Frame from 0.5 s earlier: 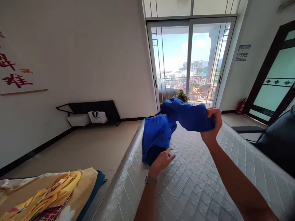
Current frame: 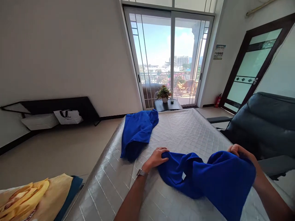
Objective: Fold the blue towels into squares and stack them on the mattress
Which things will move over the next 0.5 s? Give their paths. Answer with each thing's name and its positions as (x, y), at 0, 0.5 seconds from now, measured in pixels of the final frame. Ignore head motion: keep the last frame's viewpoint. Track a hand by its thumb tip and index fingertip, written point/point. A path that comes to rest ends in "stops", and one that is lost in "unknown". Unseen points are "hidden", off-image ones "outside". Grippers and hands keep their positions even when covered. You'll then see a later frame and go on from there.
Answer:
left hand: (167, 158)/(169, 150) (185, 174)/(182, 171)

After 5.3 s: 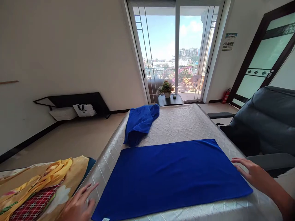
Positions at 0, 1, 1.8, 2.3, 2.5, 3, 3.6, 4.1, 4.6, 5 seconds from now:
left hand: (93, 197)/(100, 183) (130, 150)/(129, 146) (132, 154)/(131, 147) (131, 154)/(129, 148) (130, 154)/(128, 148) (130, 154)/(128, 148) (141, 150)/(137, 146) (149, 153)/(148, 145) (129, 156)/(127, 149) (133, 157)/(131, 149)
right hand: (234, 167)/(229, 162) (210, 138)/(210, 137) (211, 137)/(211, 138) (172, 145)/(171, 141) (152, 157)/(153, 148) (202, 142)/(205, 136) (202, 142)/(204, 136) (200, 145)/(201, 138) (204, 144)/(204, 137) (167, 152)/(166, 145)

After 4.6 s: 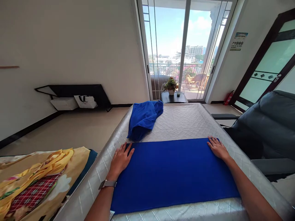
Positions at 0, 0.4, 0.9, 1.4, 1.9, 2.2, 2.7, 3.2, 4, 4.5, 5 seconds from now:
left hand: (133, 150)/(131, 143) (137, 152)/(136, 144) (136, 152)/(135, 144) (136, 158)/(135, 149) (131, 184)/(129, 169) (130, 188)/(131, 173) (127, 190)/(131, 179) (130, 173)/(132, 163) (133, 149)/(134, 143) (131, 151)/(132, 144) (235, 195)/(227, 187)
right hand: (209, 144)/(209, 137) (172, 149)/(171, 142) (204, 145)/(205, 138) unknown

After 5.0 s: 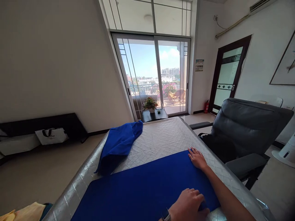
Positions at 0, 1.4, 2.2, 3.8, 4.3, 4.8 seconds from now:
blue towel: (154, 190) (157, 196) (135, 207) (126, 194) (134, 196) (179, 171)
left hand: (208, 211)/(203, 204) (229, 200)/(229, 200) outside outside (51, 213)/(38, 211) outside
right hand: (189, 154)/(188, 148) (194, 148)/(197, 146) (130, 160)/(127, 160) (165, 146)/(164, 143) (180, 143)/(179, 139) (194, 132)/(194, 124)

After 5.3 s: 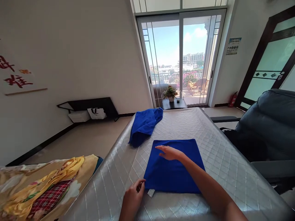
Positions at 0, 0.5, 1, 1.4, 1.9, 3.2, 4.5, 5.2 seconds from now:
blue towel: (174, 167) (173, 166) (170, 162) (164, 171) (166, 137) (172, 166) stops
left hand: (145, 182)/(147, 182) (144, 187)/(146, 187) (141, 183)/(142, 179) (121, 171)/(124, 161) (135, 126)/(134, 124) (142, 193)/(144, 189) (161, 198)/(158, 180) (175, 180)/(172, 164)
right hand: (158, 154)/(154, 149) (210, 196)/(203, 189) (210, 184)/(204, 176) (221, 166)/(215, 156) (201, 118)/(200, 117) (206, 190)/(203, 187) (192, 185)/(195, 172) (192, 176)/(195, 164)

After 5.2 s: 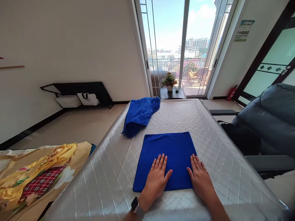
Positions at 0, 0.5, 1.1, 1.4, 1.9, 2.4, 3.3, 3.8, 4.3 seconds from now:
left hand: (170, 173)/(168, 157) (150, 179)/(141, 165) (185, 159)/(182, 146) (165, 156)/(160, 144) (151, 154)/(146, 144) (154, 150)/(149, 141) (152, 140)/(149, 134) stops
right hand: (188, 169)/(191, 158) (188, 167)/(190, 156) (182, 147)/(185, 140) (182, 147)/(185, 139) (183, 143)/(186, 136) (182, 139)/(184, 132) stops

